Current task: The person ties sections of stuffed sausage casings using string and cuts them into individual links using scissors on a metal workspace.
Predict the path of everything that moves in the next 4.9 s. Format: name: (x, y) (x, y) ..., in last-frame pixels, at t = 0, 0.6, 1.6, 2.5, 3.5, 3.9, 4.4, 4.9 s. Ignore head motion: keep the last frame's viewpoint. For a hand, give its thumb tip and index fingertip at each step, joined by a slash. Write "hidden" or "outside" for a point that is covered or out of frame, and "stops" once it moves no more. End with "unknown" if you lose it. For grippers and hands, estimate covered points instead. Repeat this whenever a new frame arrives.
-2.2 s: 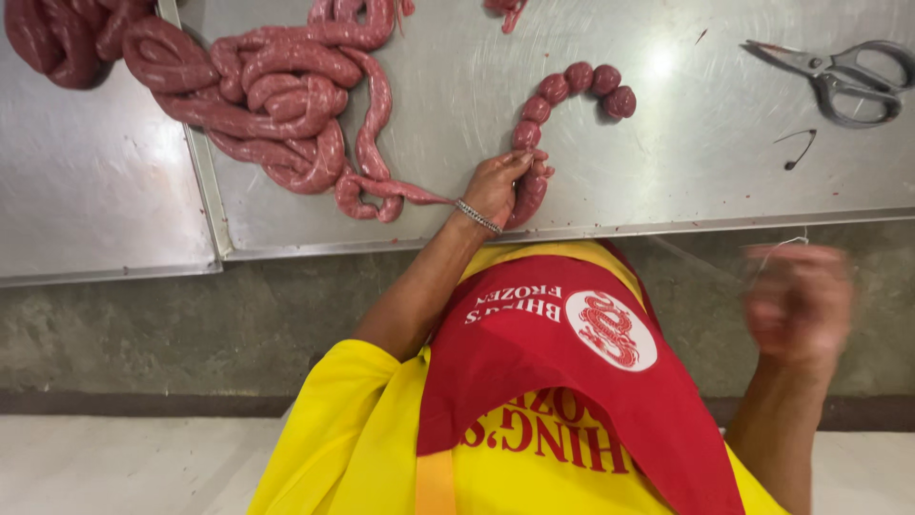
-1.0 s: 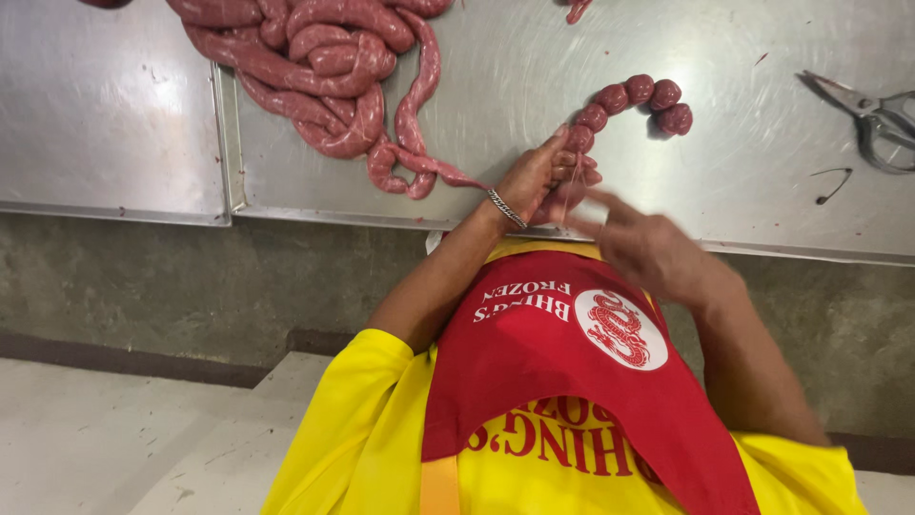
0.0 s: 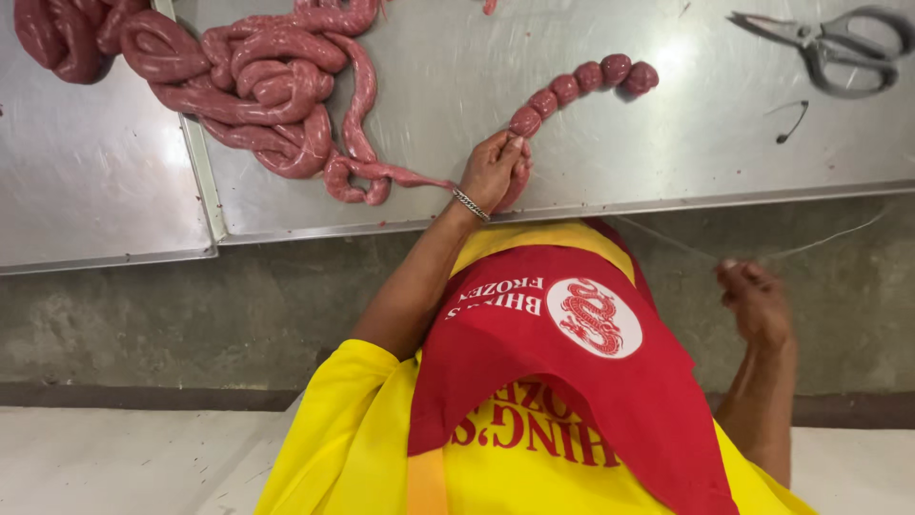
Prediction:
long stuffed sausage casing: (274, 93) (261, 110) (279, 124) (293, 110) (239, 113) (226, 105) (238, 108) (271, 97)
chain of tied sausage links: (578, 82) (539, 85) (636, 6) (653, 10) stops
thin white string: (729, 262) (717, 167) (717, 167) (717, 167) (717, 167) (717, 167) (717, 167) (624, 163)
left hand: (523, 144)/(527, 159) (529, 194)/(511, 173) (429, 211)/(418, 187) (443, 221)/(429, 205) (397, 225)/(383, 231) (362, 209)/(356, 217) (332, 206)/(324, 220) (489, 180)/(483, 147)
right hand: (720, 275)/(712, 279) (573, 90)/(568, 59) (604, 103)/(590, 94) (475, 217)/(465, 199) (429, 187)/(434, 163) (439, 173)/(450, 147) (447, 180)/(449, 153) (616, 188)/(624, 191)

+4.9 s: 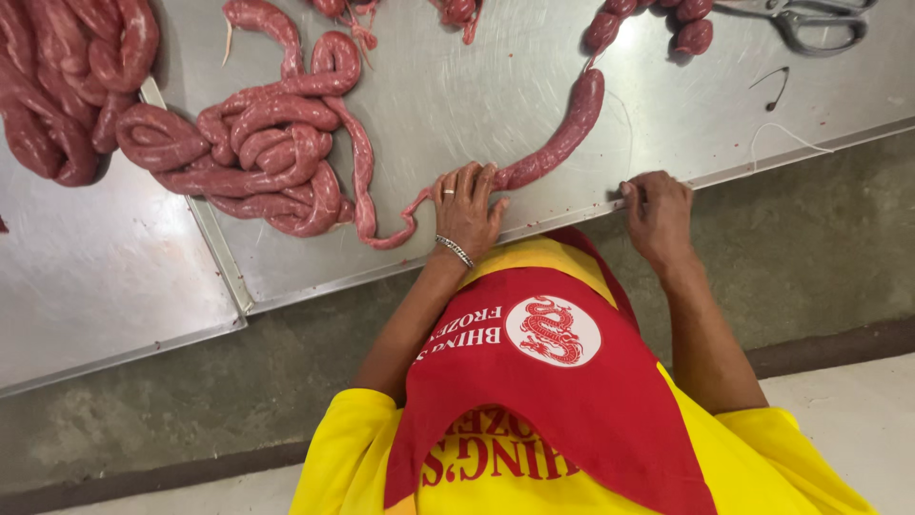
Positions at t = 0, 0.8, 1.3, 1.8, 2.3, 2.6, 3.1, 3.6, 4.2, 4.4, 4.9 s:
long stuffed sausage casing: (279, 154) (276, 140) (280, 141) (276, 145) (260, 152) (258, 143) (268, 146) (264, 166) (263, 167) (261, 168) (253, 168)
chain of tied sausage links: (672, 6) (672, 6) (636, 29) (623, 26) (582, 43) (578, 41) (574, 37) (556, 71) (541, 70) (542, 76) (524, 72)
thin white string: (632, 164) (718, 104) (775, 65) (698, 79) (692, 111) (686, 141) (700, 247) (713, 227) (730, 200) (736, 190) (719, 225)
left hand: (498, 198)/(487, 167) (547, 174)/(520, 137) (528, 155)/(530, 149) (538, 139)/(537, 149) (525, 132)/(525, 156) (537, 132)/(535, 165) (506, 125)/(517, 139) (511, 177)/(510, 169) (496, 146)/(499, 178) (490, 154)/(502, 177) (444, 139)/(477, 145)
right hand: (624, 185)/(632, 187) (799, 138)/(787, 120) (763, 87)/(761, 68) (675, 120)/(700, 67) (527, 192)/(486, 145) (667, 219)/(654, 206) (709, 284)/(696, 288) (710, 142)/(717, 106) (664, 201)/(656, 184) (778, 219)/(765, 216) (719, 243)/(709, 246)

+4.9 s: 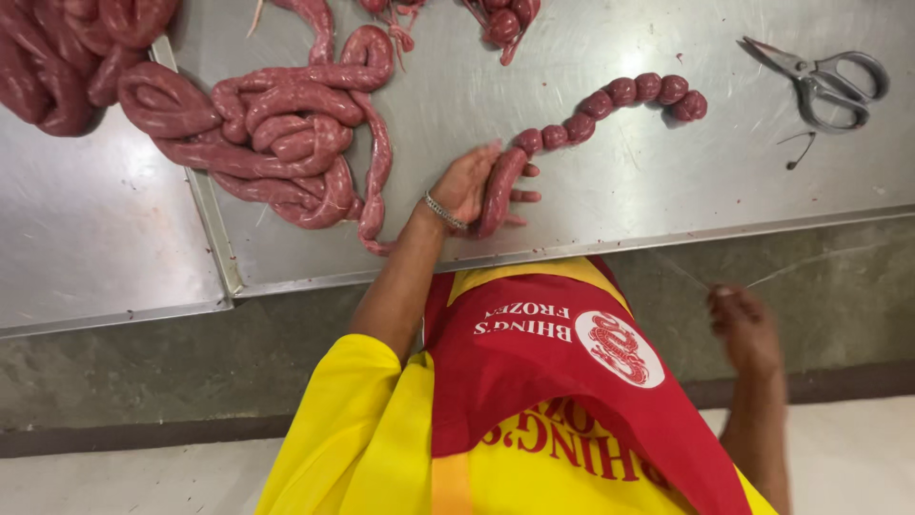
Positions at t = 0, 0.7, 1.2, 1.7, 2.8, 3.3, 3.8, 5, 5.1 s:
long stuffed sausage casing: (286, 137) (293, 133) (282, 142) (289, 140) (296, 131) (282, 147) (275, 152) (281, 161) (286, 158)
chain of tied sausage links: (600, 104) (587, 112) (596, 108) (573, 93) (586, 99) (546, 109) (542, 106) (543, 89) (529, 107)
thin white string: (736, 286) (687, 248) (634, 257) (587, 221) (712, 311) (762, 194) (471, 181) (712, 202) (683, 248)
left hand: (491, 149)/(521, 161) (509, 170)/(509, 200) (524, 156)/(523, 159) (492, 153)/(506, 170) (494, 156)/(511, 175) (467, 186)/(491, 196) (479, 173)/(491, 200) (466, 202)/(476, 208) (457, 190)/(472, 207)
right hand: (723, 299)/(712, 300) (576, 220)/(560, 207) (668, 271)/(661, 260) (697, 228)/(715, 208) (673, 325)/(672, 335) (578, 119)/(598, 64) (648, 251)/(634, 236) (508, 144)/(510, 119) (462, 240)/(437, 214)

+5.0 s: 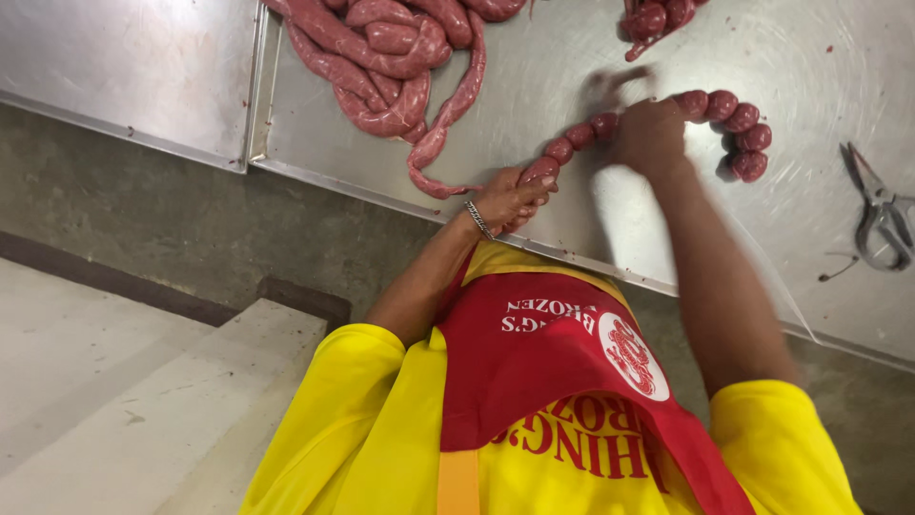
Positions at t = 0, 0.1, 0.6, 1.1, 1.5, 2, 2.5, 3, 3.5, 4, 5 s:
long stuffed sausage casing: (389, 50) (394, 50) (387, 41) (397, 43) (402, 45) (412, 52) (408, 40) (415, 36) (421, 37) (418, 38) (415, 33)
chain of tied sausage links: (683, 106) (663, 117) (671, 107) (678, 106) (676, 107) (647, 98) (662, 96) (662, 105) (654, 99) (651, 103) (648, 107)
thin white string: (772, 279) (750, 307) (786, 341) (759, 348) (699, 295) (607, 213) (755, 362) (643, 264) (659, 276) (681, 292) (752, 291)
left hand: (550, 181)/(552, 191) (547, 165)/(549, 188) (563, 162)/(560, 186) (551, 156)/(568, 162) (553, 177)/(550, 182) (545, 157)/(536, 198) (546, 173)/(543, 186) (529, 171)/(528, 185) (529, 174)/(539, 182) (531, 169)/(533, 181) (528, 177)/(533, 194)
right hand: (604, 145)/(617, 122) (529, 215)/(516, 178) (718, 365)/(712, 344) (719, 361)/(711, 374) (713, 182)/(779, 141) (621, 235)/(618, 211) (696, 397)/(684, 386) (777, 326)/(780, 311) (544, 183)/(515, 148) (765, 308)/(739, 300) (558, 152)/(540, 97)

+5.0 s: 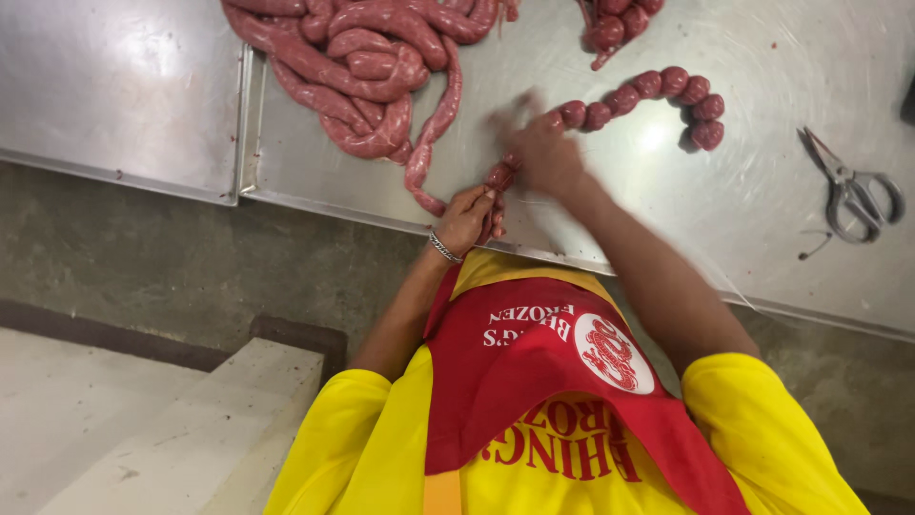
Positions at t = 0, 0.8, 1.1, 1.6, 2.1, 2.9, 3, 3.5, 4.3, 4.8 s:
long stuffed sausage casing: (369, 64) (354, 74) (374, 77) (377, 78) (381, 75) (370, 79) (366, 79) (375, 75) (385, 88) outside
chain of tied sausage links: (600, 113) (591, 99) (610, 111) (590, 116) (607, 115) (601, 112) (598, 112) (611, 107) (596, 127) outside
gray-handled scissors: (844, 182) (844, 182) (844, 182) (844, 182) (841, 204) (575, 242) (567, 238) (727, 233) (789, 245) (789, 245)
thin white string: (722, 279) (710, 326) (748, 373) (560, 249) (540, 235) (534, 235) (530, 234) (532, 237) (543, 255) (567, 244)
left hand: (494, 190)/(502, 207) (506, 177)/(511, 193) (502, 171)/(504, 189) (506, 195)/(508, 183) (490, 191)/(498, 191) (510, 203)/(522, 208) (505, 204)/(518, 208) (494, 200)/(506, 203) (526, 221)/(534, 224) (569, 180)/(574, 190)
right hand: (522, 164)/(498, 113) (704, 336)/(686, 323) (722, 381)/(718, 392) (841, 286)/(881, 268) (813, 249)/(837, 241) (569, 277)/(569, 273) (556, 274)/(565, 268) (698, 255)/(700, 253) (595, 141)/(600, 103) outside

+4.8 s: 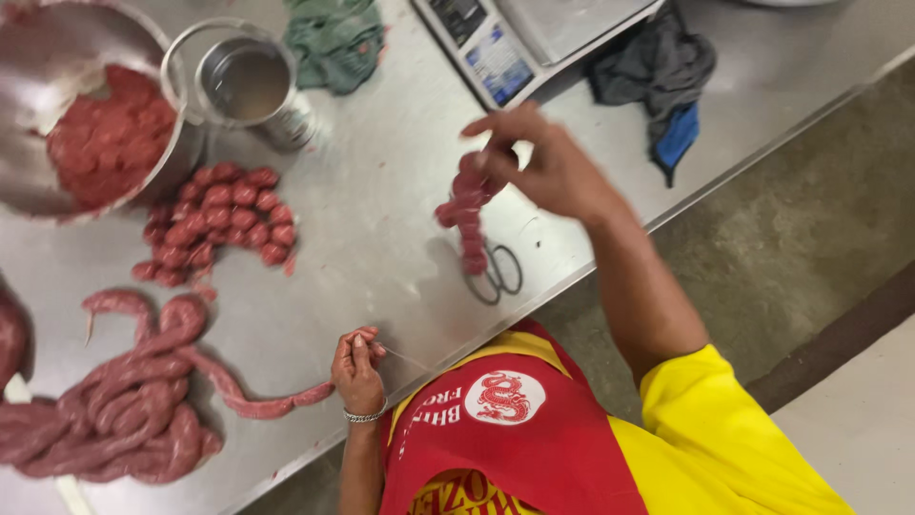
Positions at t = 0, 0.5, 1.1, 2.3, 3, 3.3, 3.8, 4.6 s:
long stuffed sausage casing: (143, 401) (129, 380) (184, 351) (159, 453) (164, 450) (179, 449) (180, 438) (155, 454)
thin white string: (410, 360) (429, 342) (458, 259) (400, 356) (425, 328) (399, 344) (400, 331) (429, 316)
left hand: (360, 335)/(370, 335) (383, 310)/(393, 308) (396, 307)/(407, 301) (399, 345)/(405, 331) (377, 350)/(387, 351) (413, 338)/(409, 324) (411, 337)/(402, 322) (378, 340)/(392, 340)
right hand: (478, 160)/(462, 135) outside (528, 230)/(517, 226) (413, 368)/(406, 361) (451, 305)/(456, 304) (410, 362)/(413, 357) (402, 332)/(403, 324) (462, 291)/(472, 295)

